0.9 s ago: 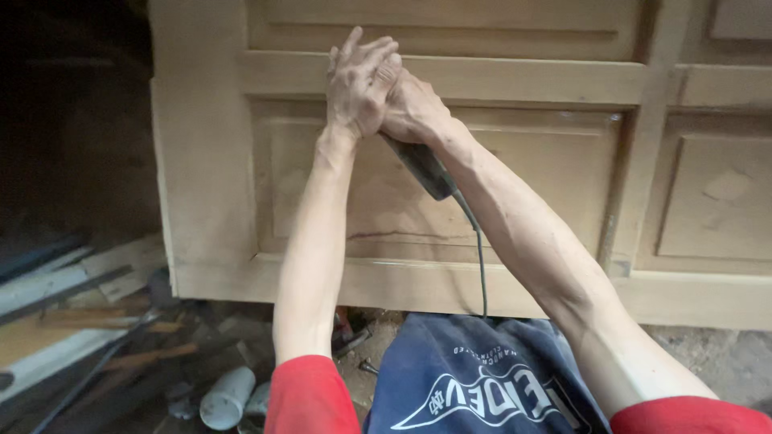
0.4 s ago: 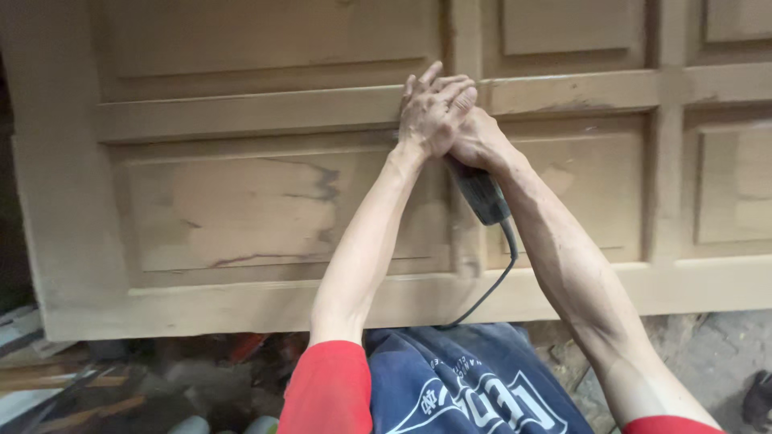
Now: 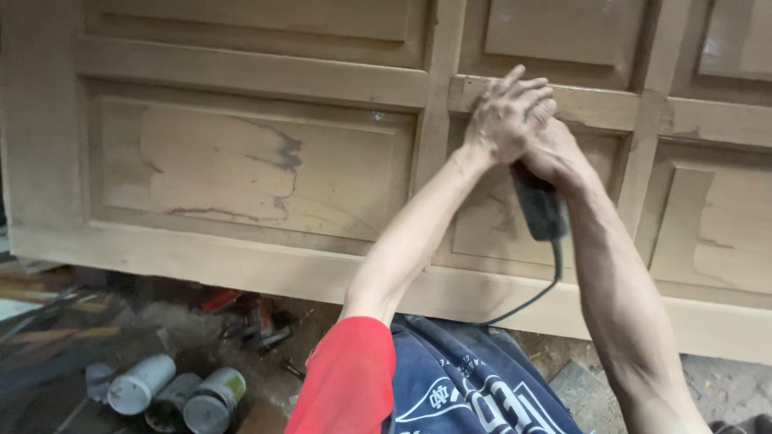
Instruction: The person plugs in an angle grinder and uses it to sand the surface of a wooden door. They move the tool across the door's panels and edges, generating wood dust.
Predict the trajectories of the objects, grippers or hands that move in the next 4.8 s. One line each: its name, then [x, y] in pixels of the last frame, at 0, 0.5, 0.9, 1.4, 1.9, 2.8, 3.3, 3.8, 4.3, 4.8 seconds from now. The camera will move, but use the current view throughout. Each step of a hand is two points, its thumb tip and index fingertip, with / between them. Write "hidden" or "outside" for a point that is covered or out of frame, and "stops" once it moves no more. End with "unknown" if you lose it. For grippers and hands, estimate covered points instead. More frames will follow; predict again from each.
corded red and gray angle grinder: [531, 175] [489, 131] [493, 131] [478, 137] [441, 122] [599, 159] [501, 136] [602, 157] [554, 143] [496, 138]
left hand: [552, 107]/[547, 91] [437, 150]/[408, 115] [436, 151]/[408, 116] [437, 149]/[404, 115] [426, 148]/[405, 130] [438, 152]/[410, 109] [438, 153]/[412, 110] [457, 153]/[414, 107] stops
right hand: [509, 135]/[510, 126] [472, 128]/[487, 108] [467, 129]/[481, 111] [453, 129]/[465, 109] [418, 119]/[430, 98] [578, 144]/[591, 133] [477, 127]/[494, 109] [581, 147]/[595, 132] [532, 137]/[545, 122] [474, 132]/[483, 111]

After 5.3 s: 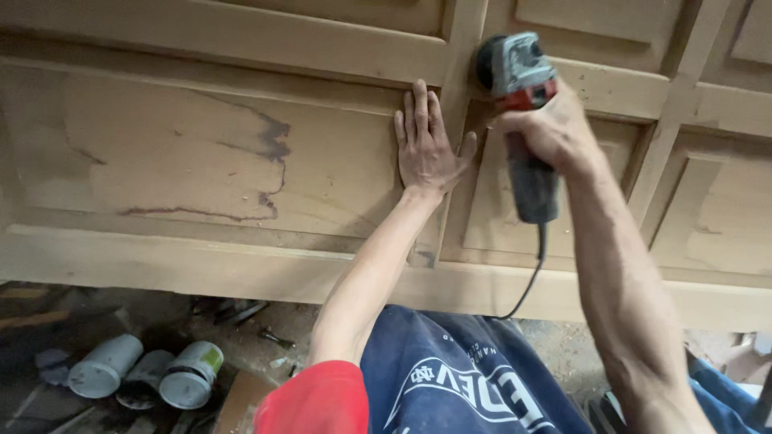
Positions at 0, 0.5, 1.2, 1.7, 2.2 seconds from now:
corded red and gray angle grinder: [526, 128] [524, 119] [475, 120] [430, 136] [550, 153]
left hand: [473, 131]/[429, 87] [468, 136]/[428, 91] [430, 120]/[414, 91] [462, 58]/[456, 43] [627, 110]/[596, 110]
right hand: [499, 116]/[511, 93] [501, 111]/[518, 91] [451, 118]/[467, 82] [394, 83]/[404, 63] [542, 121]/[546, 94]

